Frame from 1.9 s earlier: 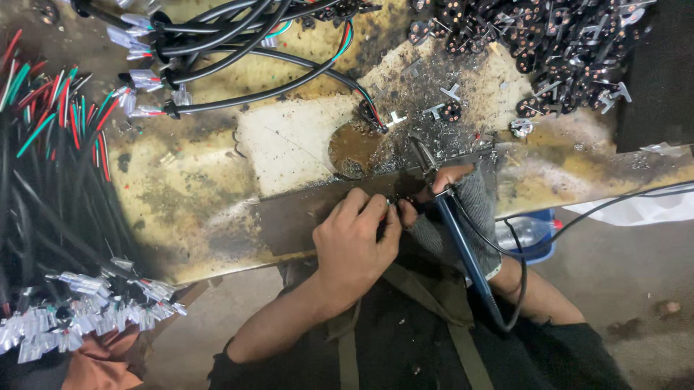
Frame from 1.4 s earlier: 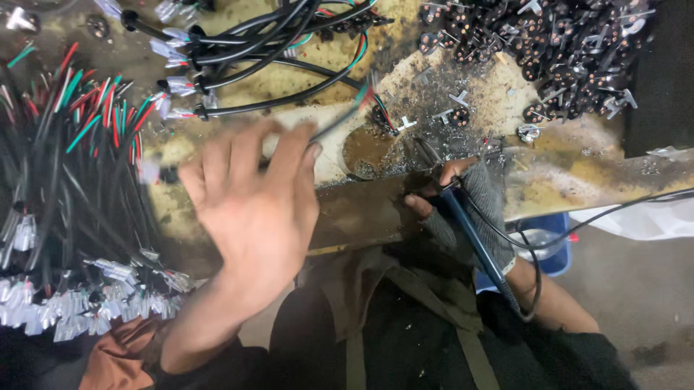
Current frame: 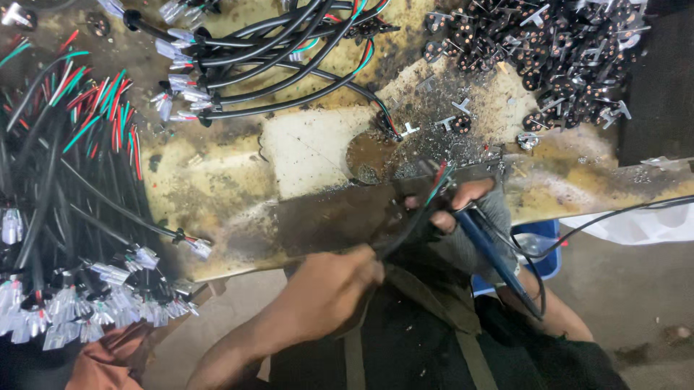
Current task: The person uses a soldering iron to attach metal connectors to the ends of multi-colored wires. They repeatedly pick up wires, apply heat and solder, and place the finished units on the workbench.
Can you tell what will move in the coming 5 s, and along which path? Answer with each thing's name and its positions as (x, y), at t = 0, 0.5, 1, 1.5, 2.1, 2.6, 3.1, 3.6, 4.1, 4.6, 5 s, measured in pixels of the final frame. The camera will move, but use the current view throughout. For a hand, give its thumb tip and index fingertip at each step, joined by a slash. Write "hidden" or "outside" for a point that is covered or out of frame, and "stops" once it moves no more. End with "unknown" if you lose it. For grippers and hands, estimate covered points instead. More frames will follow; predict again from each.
blue-handled soldering iron: (483, 241) (475, 246) (469, 244) (468, 254) (463, 252) (469, 254) (475, 248) (470, 250) (462, 252) (482, 267) (499, 292)
black cable with colored wires: (388, 245) (376, 240) (386, 228) (370, 237) (370, 248) (371, 241) (360, 241) (372, 234) (362, 200) (375, 240) (378, 243)
round black connector with metal tab: (399, 206) (399, 206) (399, 206) (405, 206) (402, 208) (402, 209) (402, 213) (405, 209) (410, 210) (411, 228) (411, 228)
left hand: (364, 275)/(365, 279) (397, 233)/(395, 222) (385, 220)/(382, 213) (391, 225)/(386, 221) (390, 228)/(383, 224) (392, 232)/(403, 248) (396, 225)/(388, 218) (394, 220)/(386, 214) (373, 183)/(364, 183) (401, 230)/(392, 225) (401, 232)/(391, 227)
right hand: (430, 217)/(456, 202) (416, 215)/(442, 200) (414, 224)/(448, 202) (413, 229)/(415, 223) (413, 226)/(434, 220) (413, 226)/(444, 214) (412, 228)/(427, 218) (409, 222)/(414, 221) (438, 224)/(436, 226) (439, 244)/(456, 226) (450, 253)/(453, 262)

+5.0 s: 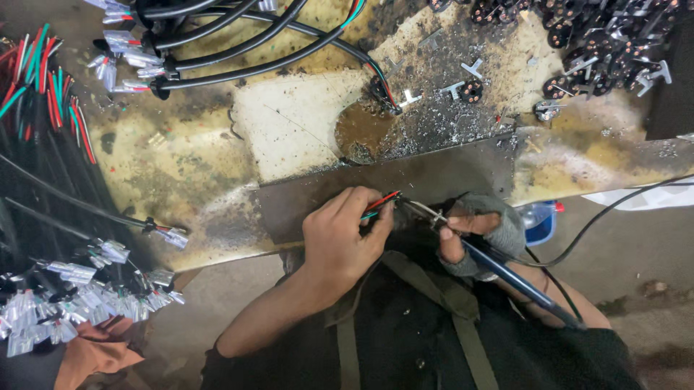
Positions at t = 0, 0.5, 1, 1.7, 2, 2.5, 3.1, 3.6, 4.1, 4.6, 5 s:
blue-handled soldering iron: (490, 263) (484, 277) (492, 275) (490, 271) (487, 236) (467, 236) (472, 227) (461, 230) (445, 240) (436, 246) (452, 248)
black cable with colored wires: (364, 220) (363, 224) (364, 219) (365, 219) (363, 217) (365, 219) (376, 212) (337, 180) (354, 221) (354, 231) (365, 222)
round black connector with metal tab: (401, 203) (401, 203) (401, 203) (401, 203) (397, 198) (397, 203) (396, 198) (367, 167) (383, 199) (378, 201) (385, 199)
left hand: (388, 206)/(378, 202) (389, 209)/(376, 206) (389, 207)/(376, 205) (390, 206)/(375, 204) (387, 206)/(374, 204) (389, 208)/(373, 203) (393, 215)/(391, 206) (354, 152)/(344, 167) (377, 198)/(370, 203) (385, 226)/(387, 225) (379, 209)/(370, 207)
right hand: (440, 224)/(443, 233) (442, 234)/(449, 237) (449, 227)/(456, 242) (435, 233)/(452, 221) (423, 209)/(449, 200) (408, 216)/(446, 191) (407, 206)/(441, 185) (401, 201)/(438, 188) (399, 225)/(424, 198) (405, 234)/(412, 211) (418, 211)/(412, 210)

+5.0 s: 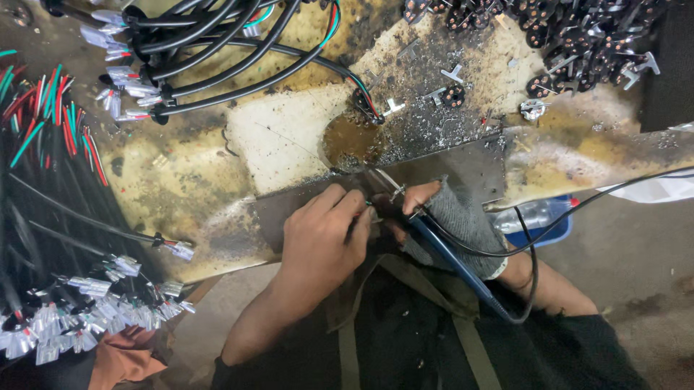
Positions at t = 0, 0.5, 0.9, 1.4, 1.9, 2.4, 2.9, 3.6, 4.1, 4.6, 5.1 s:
blue-handled soldering iron: (442, 247) (466, 276) (460, 282) (469, 283) (488, 263) (466, 281) (518, 194) (452, 226) (492, 182) (451, 219) (453, 218)
black cable with colored wires: (356, 225) (359, 226) (358, 227) (359, 228) (359, 228) (356, 227) (346, 227) (351, 223) (363, 216) (367, 213) (231, 116)
round black connector with metal tab: (375, 203) (373, 206) (372, 206) (373, 207) (373, 209) (370, 209) (362, 210) (366, 209) (376, 198) (380, 192) outside
left hand: (369, 212)/(360, 211) (372, 212)/(359, 217) (370, 210)/(359, 218) (372, 214)/(360, 216) (372, 213)/(359, 214) (370, 216)/(359, 212) (362, 217)/(349, 216) (365, 210)/(352, 210) (376, 203)/(363, 203) (381, 202)/(367, 202) (271, 166)/(239, 122)
right hand: (407, 212)/(402, 212) (423, 233)/(427, 246) (423, 237)/(427, 234) (423, 241)/(435, 244) (427, 224)/(436, 227) (423, 240)/(428, 237) (474, 159)/(493, 155) (439, 192)/(419, 161) (436, 157)/(479, 118) (397, 194)/(428, 172) (394, 192)/(425, 165)

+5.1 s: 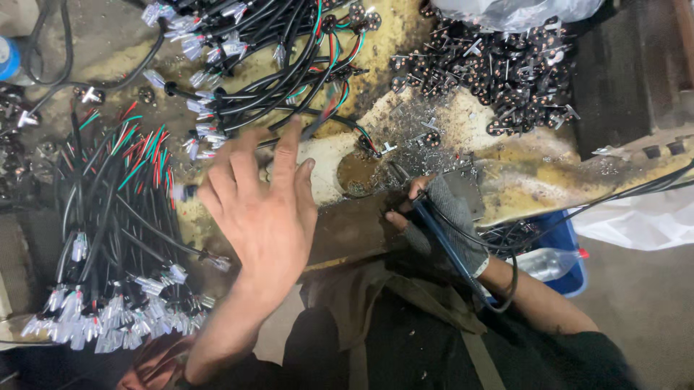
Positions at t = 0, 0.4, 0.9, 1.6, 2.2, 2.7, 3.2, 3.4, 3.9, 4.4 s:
blue-handled soldering iron: (438, 233) (431, 235) (435, 233) (456, 230) (463, 227) (456, 236) (454, 236) (451, 239) (448, 245) (430, 247)
black cable with colored wires: hidden hidden (160, 253) (371, 254) (386, 225) (358, 241) (361, 243) (365, 245) (353, 244) (342, 207)
left hand: (304, 183)/(289, 152) (180, 249)/(171, 260) (165, 233)/(160, 231) (354, 278)/(351, 278) (385, 224)/(381, 218) (376, 228)/(374, 220) (385, 230)/(382, 220) (379, 226)/(374, 216) (372, 224)/(363, 218) (351, 196)/(340, 198)
right hand: (392, 215)/(413, 193) (388, 214)/(407, 199) (394, 213)/(410, 206) (403, 213)/(426, 194) (403, 213)/(427, 190) (399, 226)/(426, 202) (399, 228)/(428, 202) (399, 229)/(414, 221) (397, 230)/(419, 214) (425, 206)/(408, 217)

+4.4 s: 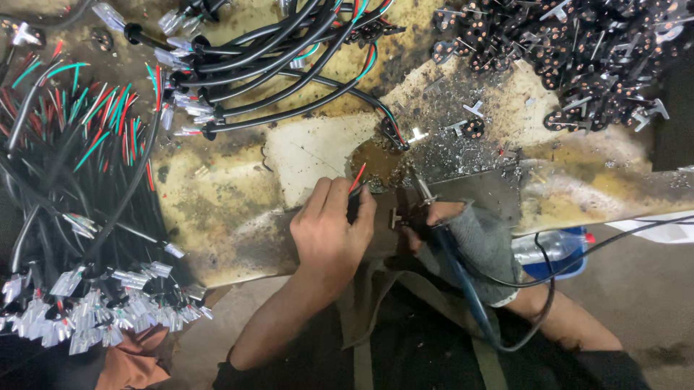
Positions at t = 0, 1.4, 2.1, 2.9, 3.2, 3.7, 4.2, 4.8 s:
blue-handled soldering iron: (455, 263) (479, 308) (486, 311) (464, 296) (449, 295) (462, 269) (454, 270) (449, 263)
black cable with colored wires: (354, 204) (379, 241) (378, 241) (377, 240) (380, 239) (377, 241) (375, 251) (353, 222)
round black connector with metal tab: (401, 219) (395, 229) (395, 229) (395, 229) (395, 229) (396, 227) (408, 228) (387, 213)
left hand: (365, 190)/(353, 194) (393, 237)/(383, 233) (394, 236)/(383, 233) (394, 235)/(381, 235) (396, 235)/(380, 236) (390, 238)/(379, 232) (391, 236)/(385, 234) (367, 201)/(362, 206)
right hand: (456, 215)/(432, 222) (437, 269)/(443, 267) (445, 269)/(458, 274) (424, 269)/(433, 255) (434, 274)/(416, 264) (420, 237)/(437, 233) (432, 227)/(424, 220) (409, 229)/(434, 216)

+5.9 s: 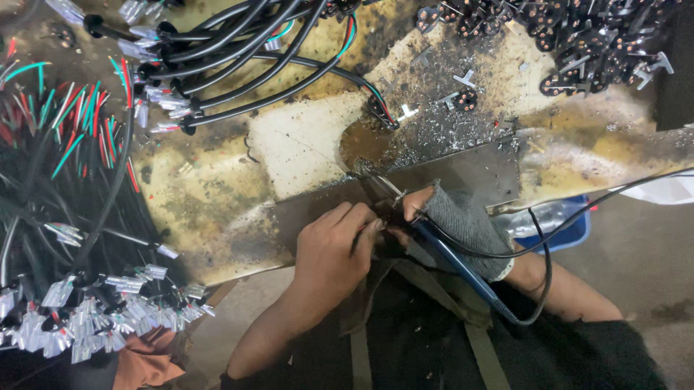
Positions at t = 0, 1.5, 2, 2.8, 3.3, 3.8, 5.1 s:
blue-handled soldering iron: (450, 256) (487, 286) (499, 273) (496, 238) (544, 159) (490, 212) (459, 228)
black cable with colored wires: (360, 236) (369, 236) (369, 237) (369, 234) (369, 232) (369, 229) (376, 225)
round black connector with metal tab: (383, 211) (381, 216) (382, 216) (383, 216) (383, 216) (383, 214) (402, 205)
left hand: (374, 226)/(367, 225) (385, 222)/(371, 229) (384, 222)/(371, 226) (384, 220)/(371, 226) (384, 217)/(371, 223) (383, 213)/(369, 221) (392, 206)/(364, 196)
right hand: (419, 200)/(412, 225) (441, 256)/(448, 273) (432, 231)/(437, 237) (441, 241)/(439, 211) (523, 107)/(547, 98) (468, 178)/(462, 163) (413, 206)/(435, 182)

